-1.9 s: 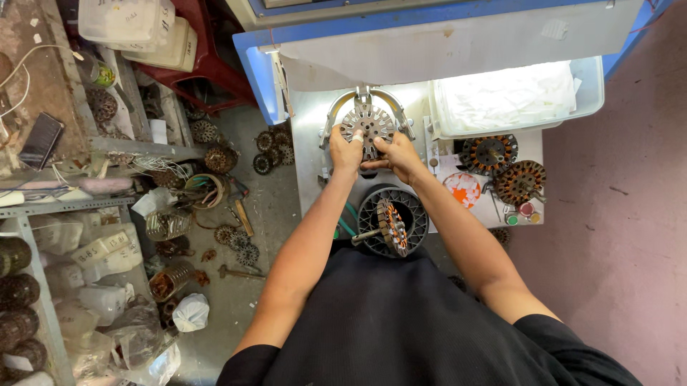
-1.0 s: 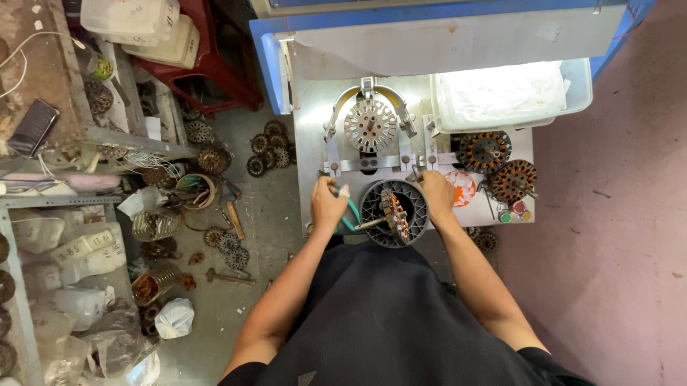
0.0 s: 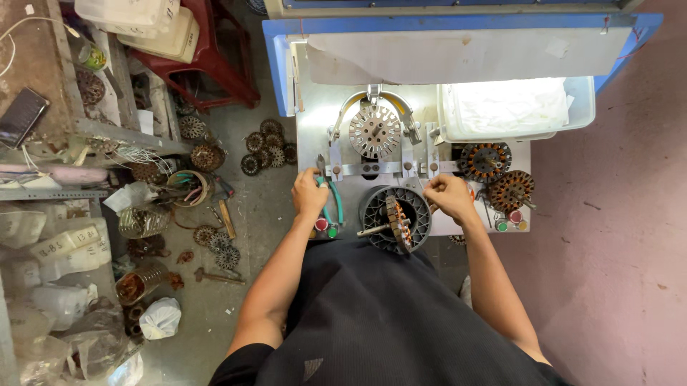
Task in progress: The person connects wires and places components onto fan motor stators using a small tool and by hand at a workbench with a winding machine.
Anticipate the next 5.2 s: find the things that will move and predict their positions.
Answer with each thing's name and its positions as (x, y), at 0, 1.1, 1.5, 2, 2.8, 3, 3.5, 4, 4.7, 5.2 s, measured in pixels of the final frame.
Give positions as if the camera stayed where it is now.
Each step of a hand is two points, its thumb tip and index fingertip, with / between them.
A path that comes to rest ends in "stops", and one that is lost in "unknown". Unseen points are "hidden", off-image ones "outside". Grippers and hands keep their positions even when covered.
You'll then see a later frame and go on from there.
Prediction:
thin metal hex key: (422, 184) (405, 169) (402, 166) (395, 166) (394, 165) (394, 165) (393, 157) (392, 153) (404, 161) (405, 161)
green-handled pliers: (331, 195) (329, 189) (323, 184) (313, 176) stops
left hand: (321, 184)/(316, 173) (303, 162)/(298, 173) (305, 148)/(296, 157) (377, 160)/(378, 150) (377, 152)/(375, 143) (377, 150)/(375, 143) (378, 147)/(375, 141) (358, 158)/(349, 150) (398, 156)/(358, 111) (400, 160)/(360, 113)
right hand: (426, 192)/(425, 189) (413, 178)/(408, 168) (410, 178)/(405, 168) (400, 172)/(396, 163) (399, 175)/(399, 169) (398, 174)/(400, 167) (398, 173)/(400, 166) (406, 162)/(405, 158) (411, 160)/(411, 163) (416, 152)/(412, 164)

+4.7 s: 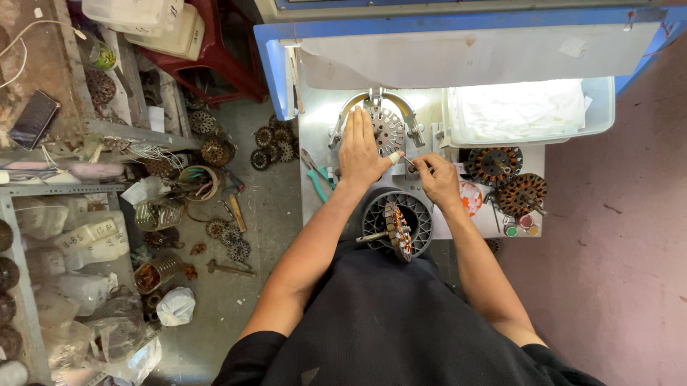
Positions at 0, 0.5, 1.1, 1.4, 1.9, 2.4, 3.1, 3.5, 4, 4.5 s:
bare silver stator with white slot insulation: (380, 131) (383, 133) (378, 135) (372, 131) (371, 130) (372, 132) (371, 132) (372, 132) (367, 133) (364, 132)
thin metal hex key: (409, 161) (410, 160) (407, 161) (392, 170) (390, 172) (393, 168) (394, 164) (393, 158) (390, 158) (386, 157)
left hand: (402, 156)/(362, 110) (404, 160)/(364, 112) (396, 159)/(360, 122) (373, 167)/(374, 163) (376, 148)/(379, 146) (374, 149)/(377, 148) (375, 150)/(377, 150) (377, 146)/(378, 146) (373, 148)/(375, 146) (364, 150)/(358, 142)
right hand: (416, 161)/(416, 164) (422, 152)/(417, 163) (421, 155)/(417, 164) (407, 166)/(400, 177) (395, 170)/(393, 177) (397, 166)/(395, 173) stops

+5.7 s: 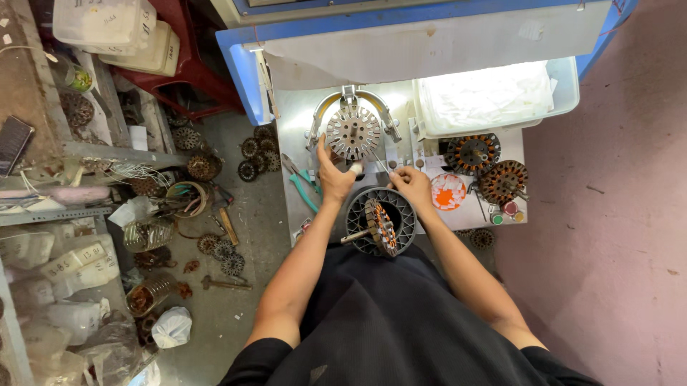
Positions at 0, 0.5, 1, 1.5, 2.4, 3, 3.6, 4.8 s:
bare silver stator with white slot insulation: (353, 133) (349, 129) (351, 133) (354, 135) (370, 127) (371, 126) (372, 129) (363, 134)
thin metal hex key: (384, 167) (386, 175) (388, 183) hidden hidden hidden hidden (419, 177)
left hand: (359, 164)/(322, 135) (356, 158)/(329, 121) (358, 162)/(330, 125) (360, 163)/(331, 126) (380, 157)/(350, 112) (381, 157)/(352, 113) (382, 157)/(351, 114) (328, 214)/(314, 211)
right hand: (391, 175)/(392, 177) (405, 209)/(410, 206) (408, 209)/(412, 205) (409, 201)/(418, 193) (358, 144)/(358, 128) (359, 142)/(362, 123) (358, 144)/(360, 127) (416, 183)/(413, 166)

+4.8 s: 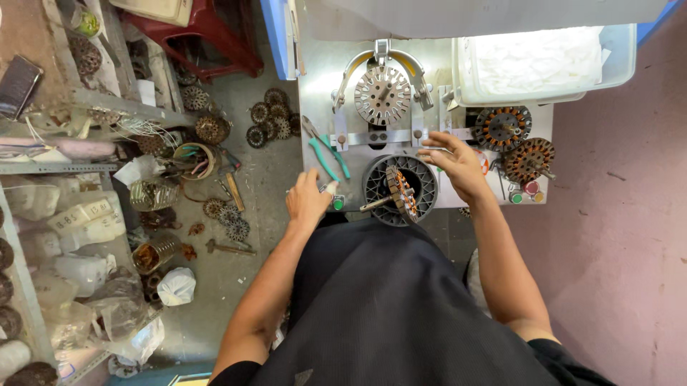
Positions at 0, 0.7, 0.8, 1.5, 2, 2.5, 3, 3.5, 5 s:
bare silver stator with white slot insulation: (382, 95) (382, 95) (382, 95) (382, 95) (394, 84) (394, 78) (394, 79) (396, 80) (387, 77)
thin metal hex key: (434, 148) (433, 143) (435, 143) (410, 138) hidden hidden hidden hidden hidden
left hand: (335, 181)/(320, 178) (337, 202)/(324, 189) (338, 201)/(326, 191) (333, 195)/(323, 190) (398, 115)/(372, 64) (400, 111)/(377, 64) (400, 110)/(376, 63) (403, 111)/(377, 63) (342, 201)/(337, 188)
right hand: (431, 154)/(429, 136) (444, 146)/(442, 137) (446, 146)/(444, 138) (415, 143)/(411, 132) (377, 110)/(380, 89) (375, 110)/(380, 89) (375, 112)/(385, 90) (378, 108)/(385, 86) (415, 167)/(413, 161)

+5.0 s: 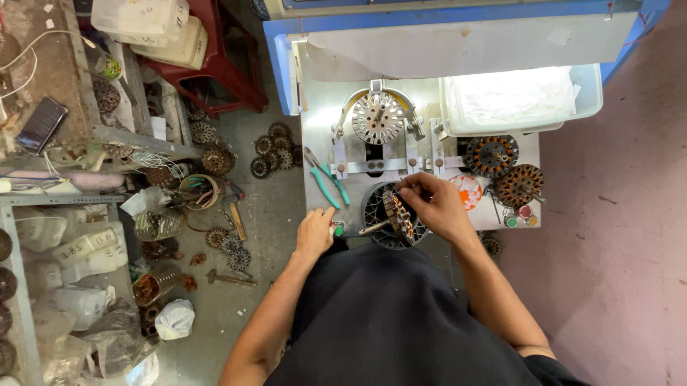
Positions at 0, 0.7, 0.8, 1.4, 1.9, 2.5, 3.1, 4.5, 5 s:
left hand: (334, 227)/(330, 214) (325, 223)/(320, 216) (325, 223)/(320, 216) (353, 186)/(353, 184) (396, 198)/(397, 195) (361, 227)/(365, 220) (272, 259)/(270, 254) (245, 259)/(247, 254) (245, 264)/(246, 259)
right hand: (402, 192)/(400, 186) (409, 208)/(408, 203) (408, 209)/(407, 204) (405, 205)/(404, 199) (394, 148)/(386, 149) (413, 89)/(410, 92) (399, 101)/(398, 103) (424, 77)/(419, 88) (420, 79)/(413, 85)

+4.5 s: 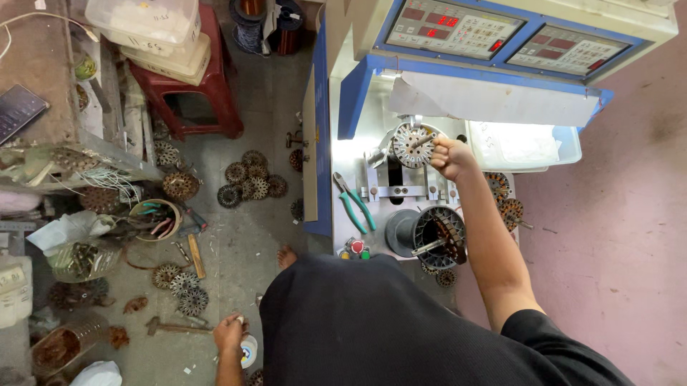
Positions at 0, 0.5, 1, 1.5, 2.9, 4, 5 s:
bare silver stator with white slot insulation: (414, 144) (414, 144) (414, 144) (414, 144) (414, 144) (414, 144) (401, 154)
thin metal hex key: (423, 222) (423, 222) (423, 222) (423, 222) (423, 222) hidden (403, 190)
left hand: (243, 308)/(243, 303) (244, 315)/(243, 309) (247, 319)/(248, 311) (252, 310)/(252, 302) (399, 212)/(396, 209) (404, 214)/(401, 210) (381, 177)/(380, 174)
right hand: (439, 136)/(437, 144) (434, 137)/(429, 141) (430, 131)/(431, 144) (420, 145)/(422, 156) (423, 236)/(425, 235) (422, 230)/(422, 230) (402, 199)/(403, 196)

